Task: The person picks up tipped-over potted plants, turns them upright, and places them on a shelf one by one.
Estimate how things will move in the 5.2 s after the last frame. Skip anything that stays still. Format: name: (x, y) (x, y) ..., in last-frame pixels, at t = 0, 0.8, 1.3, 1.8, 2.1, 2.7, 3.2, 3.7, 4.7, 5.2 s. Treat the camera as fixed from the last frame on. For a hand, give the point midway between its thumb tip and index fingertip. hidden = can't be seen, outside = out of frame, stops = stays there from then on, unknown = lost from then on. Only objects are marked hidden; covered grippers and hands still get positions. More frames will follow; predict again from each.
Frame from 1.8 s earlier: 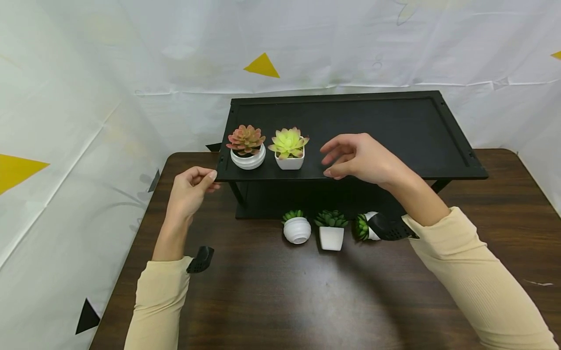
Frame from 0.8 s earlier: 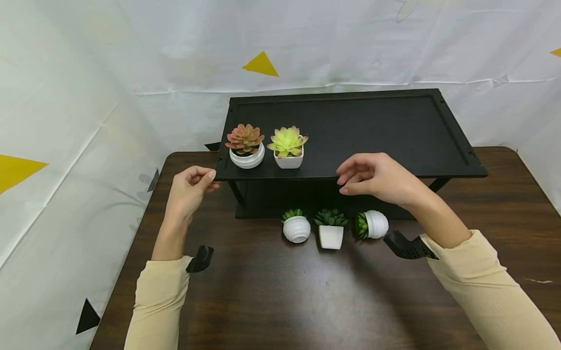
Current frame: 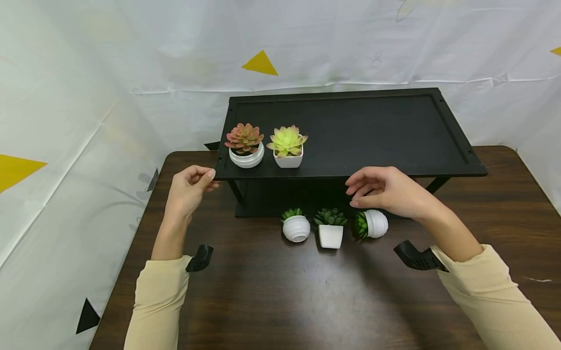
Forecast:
bright green succulent in round ribbed white pot: (372, 225) (372, 225) (371, 224) (372, 224) (371, 224) (371, 223) (372, 223) (375, 225) (379, 227) (383, 228)
right hand: (348, 195) (369, 214) (375, 218) (371, 219) (370, 220) (369, 219) (369, 219) (374, 221) (381, 226) (385, 227)

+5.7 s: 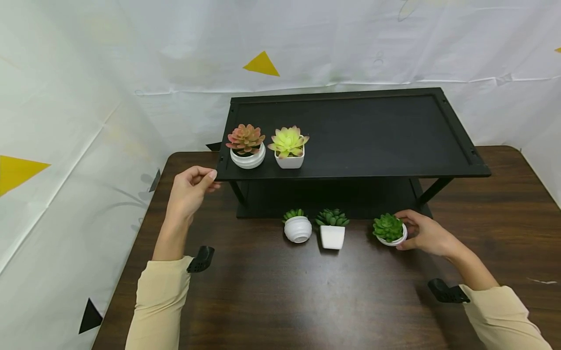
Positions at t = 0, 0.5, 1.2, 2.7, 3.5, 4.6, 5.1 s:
bright green succulent in round ribbed white pot: (390, 229) (395, 233) (396, 232) (398, 234) (403, 230) (401, 222) (399, 215)
right hand: (390, 230) (395, 231) (393, 231) (394, 231) (400, 230) (399, 225) (396, 220)

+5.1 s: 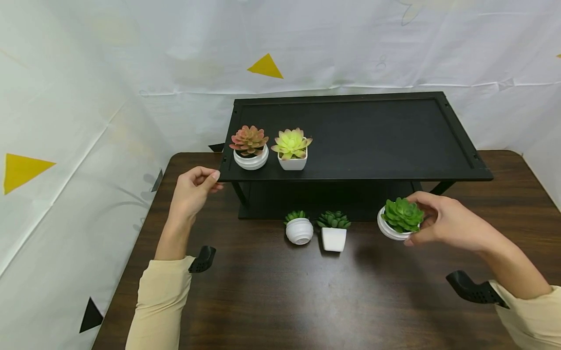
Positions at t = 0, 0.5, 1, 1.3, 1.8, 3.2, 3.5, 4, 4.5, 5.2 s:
bright green succulent in round ribbed white pot: (401, 218) (394, 208) (387, 199) (380, 194) (371, 184) (353, 167) (350, 164) (344, 158) (342, 153) (339, 149)
right hand: (398, 223) (393, 212) (387, 204) (380, 201) (372, 191) (355, 173) (351, 169) (346, 161) (344, 156) (341, 152)

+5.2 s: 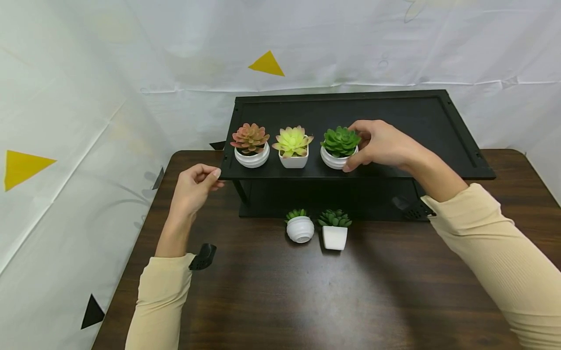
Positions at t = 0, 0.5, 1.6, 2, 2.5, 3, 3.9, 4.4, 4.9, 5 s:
right hand: (343, 150) (342, 148) (348, 150) (355, 154) (360, 161) (364, 170) (368, 183) (363, 198) (353, 217) (352, 219)

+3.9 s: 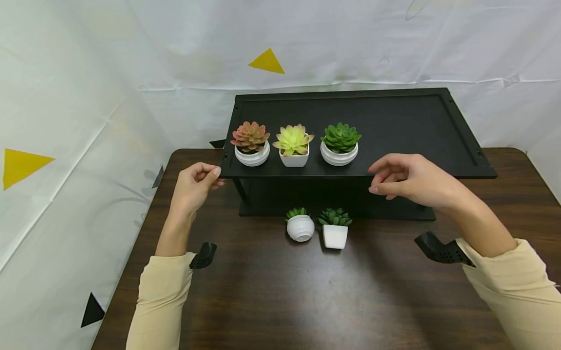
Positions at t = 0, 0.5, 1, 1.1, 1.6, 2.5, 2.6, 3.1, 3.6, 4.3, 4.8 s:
right hand: (369, 181) (364, 197) (354, 216) (353, 218) (346, 230) (342, 234) (342, 233) (342, 230) stops

